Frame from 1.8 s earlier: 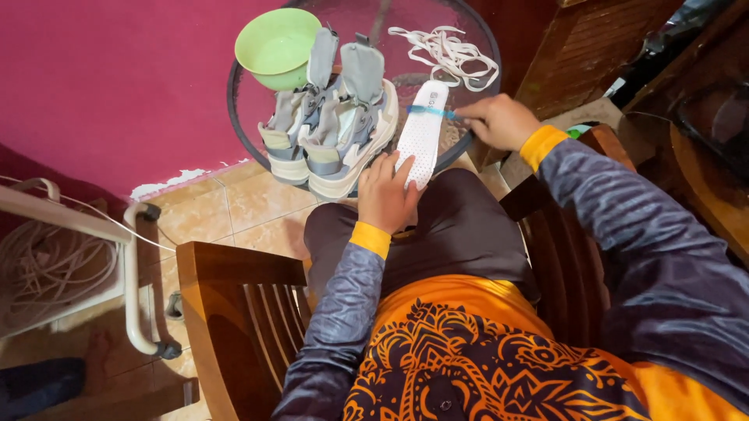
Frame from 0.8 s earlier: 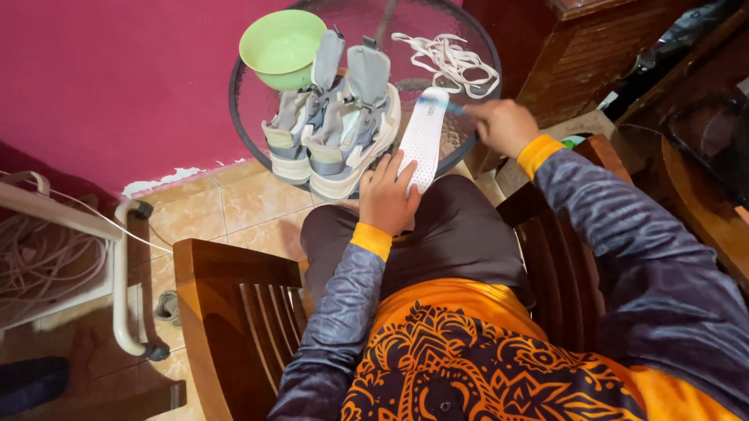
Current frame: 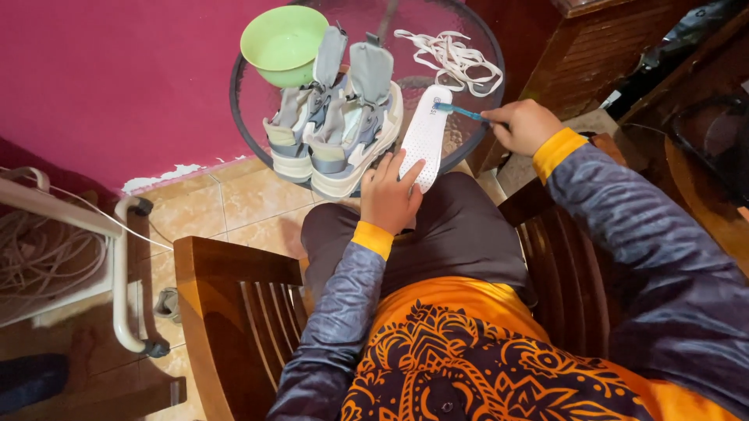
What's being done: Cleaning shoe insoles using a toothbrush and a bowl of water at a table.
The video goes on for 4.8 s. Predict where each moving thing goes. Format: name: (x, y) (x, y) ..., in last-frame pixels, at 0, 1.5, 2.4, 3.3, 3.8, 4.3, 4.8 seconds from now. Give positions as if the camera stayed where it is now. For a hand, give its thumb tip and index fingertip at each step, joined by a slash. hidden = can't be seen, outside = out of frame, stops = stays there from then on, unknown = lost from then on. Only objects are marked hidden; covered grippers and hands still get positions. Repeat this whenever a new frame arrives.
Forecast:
blue toothbrush: (465, 112) (464, 105) (444, 120) (458, 126) (448, 157) (462, 145) (438, 169)
left hand: (416, 184)/(424, 160) (415, 183)/(422, 161) (418, 185)/(424, 163) (418, 184)/(424, 162) (418, 184)/(424, 161) (417, 185)/(404, 153) (417, 185)/(402, 151)
right hand: (495, 127)/(484, 116) (490, 126)/(477, 114) (470, 131)/(463, 126) (484, 143)/(474, 135) (478, 166)/(472, 160) (487, 165)/(483, 158) (472, 175)/(461, 166)

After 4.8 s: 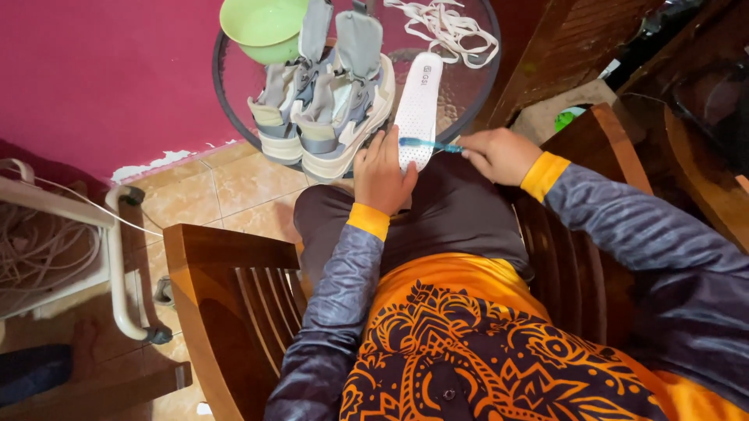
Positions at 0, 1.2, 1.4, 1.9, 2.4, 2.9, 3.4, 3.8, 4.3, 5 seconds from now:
blue toothbrush: (433, 145) (447, 133) (442, 151) (460, 124) (467, 108) (443, 159) (433, 151) (433, 152) (431, 132) (423, 124)
left hand: (412, 163)/(396, 127) (418, 162)/(403, 133) (420, 163)/(402, 132) (420, 165)/(402, 134) (421, 166)/(403, 134) (425, 169)/(403, 133) (423, 173)/(398, 129) (423, 173)/(395, 129) (423, 172)/(401, 141) (422, 170)/(406, 152)
right hand: (468, 150)/(457, 142) (477, 144)/(468, 137) (477, 153)/(463, 145) (491, 138)/(483, 126) (493, 129)/(489, 119) (479, 156)/(468, 149) (469, 153)/(459, 147) (470, 149)/(459, 142) (464, 133)/(453, 126) (458, 125)/(448, 120)

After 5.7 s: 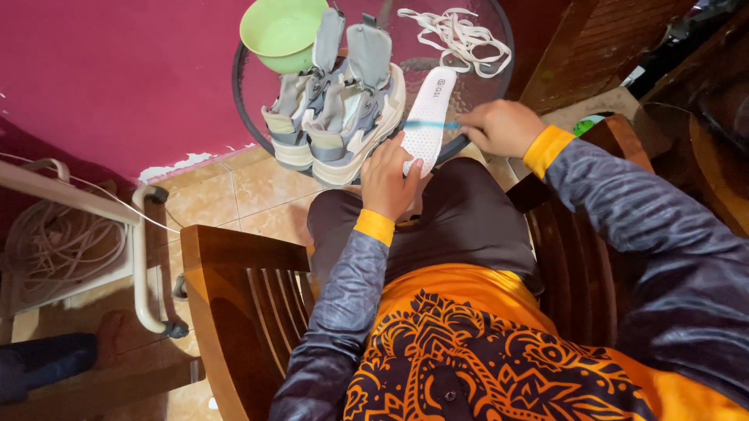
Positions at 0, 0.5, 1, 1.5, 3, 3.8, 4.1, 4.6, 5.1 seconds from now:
blue toothbrush: (437, 125) (441, 115) (454, 88) (462, 82) (461, 106) (450, 124) (469, 98) (453, 129) (462, 132)
left hand: (420, 163)/(408, 161) (421, 165)/(417, 146) stops
right hand: (469, 129)/(460, 122) (472, 122)/(466, 113) (488, 104)/(472, 94) (490, 105)/(478, 96) (494, 126)/(484, 117) (485, 141)/(480, 134) (497, 124)/(495, 118) (492, 144)/(482, 137) (501, 150)/(488, 142)

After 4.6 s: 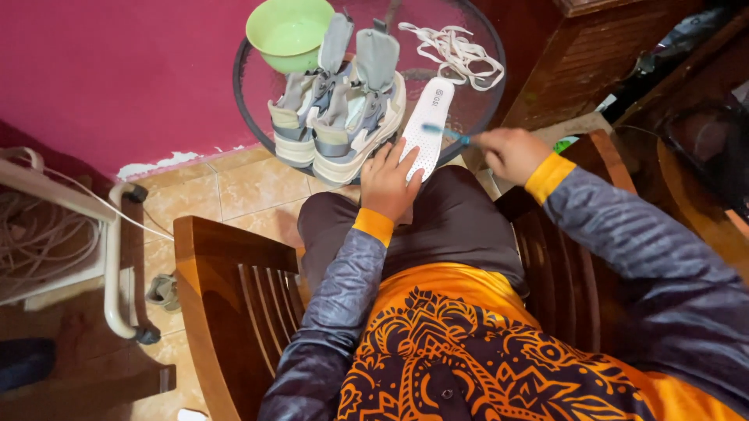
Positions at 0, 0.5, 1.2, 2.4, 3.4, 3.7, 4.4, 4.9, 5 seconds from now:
blue toothbrush: (452, 134) (460, 138) (462, 141) (443, 163) (432, 157) (432, 156) (447, 108) (436, 125) (441, 116)
left hand: (422, 168)/(417, 147) (424, 168)/(415, 144) (427, 171)/(406, 139) (430, 183)/(404, 139) (430, 184)/(393, 130) (429, 183)/(394, 132) (428, 182)/(421, 149) stops
right hand: (488, 151)/(479, 144) (497, 156)/(484, 148) (491, 151)/(483, 143) (474, 164)/(465, 158) (465, 158)/(458, 154) (468, 152)/(460, 149) (474, 121)/(471, 118) (464, 124)/(459, 122) (467, 120)/(461, 117)

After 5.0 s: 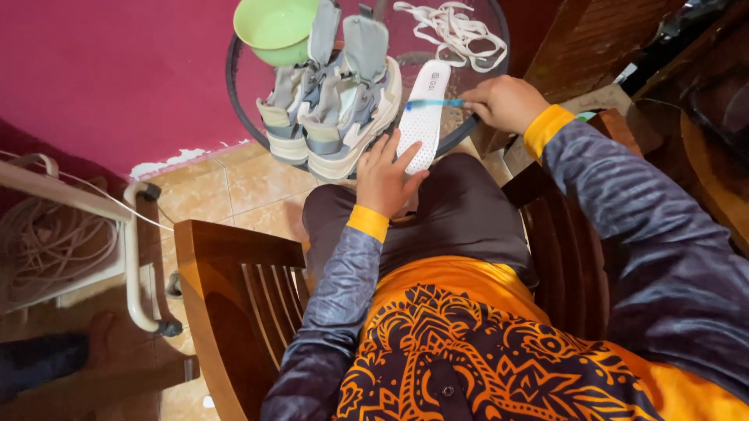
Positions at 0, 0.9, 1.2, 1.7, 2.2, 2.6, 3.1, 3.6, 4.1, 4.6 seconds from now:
blue toothbrush: (440, 103) (441, 116) (444, 126) (469, 120) (460, 140) (472, 114) (454, 101) (442, 95) (456, 72) (452, 71)
right hand: (467, 105)/(461, 102) (468, 120)/(458, 113) (473, 127)/(464, 120) (495, 130)/(488, 122) (490, 142)/(480, 136) (498, 125)/(491, 116) (479, 117)/(476, 108) (472, 106)/(470, 104) (483, 93)/(478, 89) (482, 90)/(469, 80)

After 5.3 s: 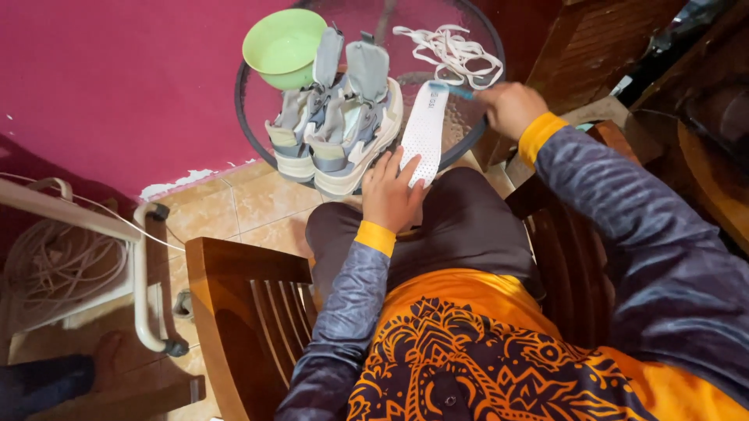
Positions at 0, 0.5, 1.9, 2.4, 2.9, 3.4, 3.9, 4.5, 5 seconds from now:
blue toothbrush: (459, 92) (469, 100) (441, 122) (448, 119) (439, 147) (432, 162) (443, 177) (454, 157) (459, 106)
left hand: (422, 180)/(418, 155) (423, 179)/(420, 154) (424, 179)/(421, 155) (424, 179)/(420, 153) (426, 181)/(390, 140) (426, 182)/(396, 142) (440, 196)/(407, 152) stops
right hand: (491, 105)/(475, 97) (499, 116)/(489, 111) (473, 135)/(462, 132) (479, 132)/(468, 128) (472, 150)/(460, 148) (471, 158)/(456, 156) (478, 164)/(463, 165) (490, 150)/(476, 144) (491, 118)/(478, 111)

